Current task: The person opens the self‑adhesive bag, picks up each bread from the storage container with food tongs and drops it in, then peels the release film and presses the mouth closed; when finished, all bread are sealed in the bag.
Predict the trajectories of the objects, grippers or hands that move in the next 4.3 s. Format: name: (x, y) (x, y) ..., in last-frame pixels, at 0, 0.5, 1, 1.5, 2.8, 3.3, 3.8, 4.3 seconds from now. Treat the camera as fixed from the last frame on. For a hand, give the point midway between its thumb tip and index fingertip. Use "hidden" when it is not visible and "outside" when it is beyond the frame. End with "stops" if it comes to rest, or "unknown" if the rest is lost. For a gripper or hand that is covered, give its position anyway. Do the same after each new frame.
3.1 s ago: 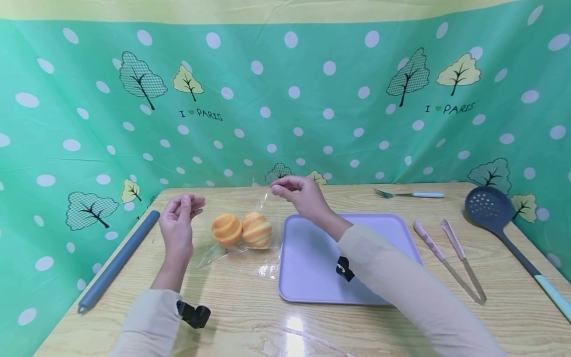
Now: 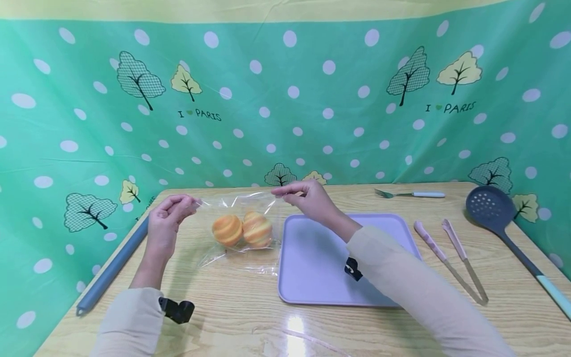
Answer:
left hand: (183, 200) (186, 198) (185, 198) (190, 201) (189, 198) (191, 195) (195, 194) (197, 193)
right hand: (273, 194) (271, 195) (273, 195) (272, 191) (274, 197) (225, 195) (204, 203) (209, 208)

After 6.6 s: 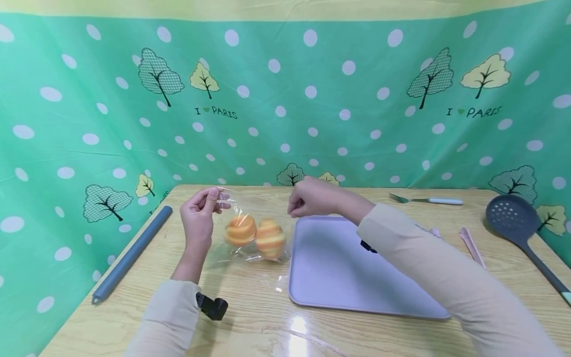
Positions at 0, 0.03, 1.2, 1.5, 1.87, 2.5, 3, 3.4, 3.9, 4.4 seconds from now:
clear self-adhesive plastic bag: (253, 239) (253, 239) (255, 240) (255, 240) (255, 239) (247, 245) (241, 258) (245, 253) stops
orange striped bread roll: (240, 230) (239, 231) (242, 233) (243, 233) (241, 232) (231, 235) (225, 248) (231, 243) stops
pale striped bread roll: (270, 240) (270, 240) (271, 239) (271, 239) (271, 239) (264, 242) (256, 257) (260, 252) (263, 254) (264, 253)
left hand: (217, 190) (216, 190) (211, 194) (213, 198) (211, 198) (201, 196) (205, 207) (209, 204) (220, 216) (227, 228)
right hand: (287, 219) (287, 219) (291, 210) (290, 208) (290, 205) (285, 207) (278, 216) (280, 212) (279, 218) (277, 226)

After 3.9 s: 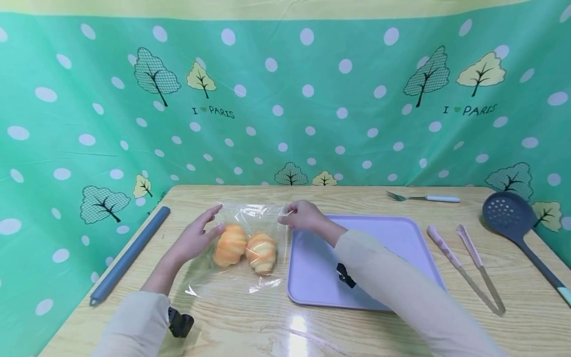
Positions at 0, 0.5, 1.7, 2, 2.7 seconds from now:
left hand: (218, 216) (225, 228) (227, 255) (229, 250) unknown
right hand: (277, 218) (275, 226) (261, 255) (260, 254) unknown

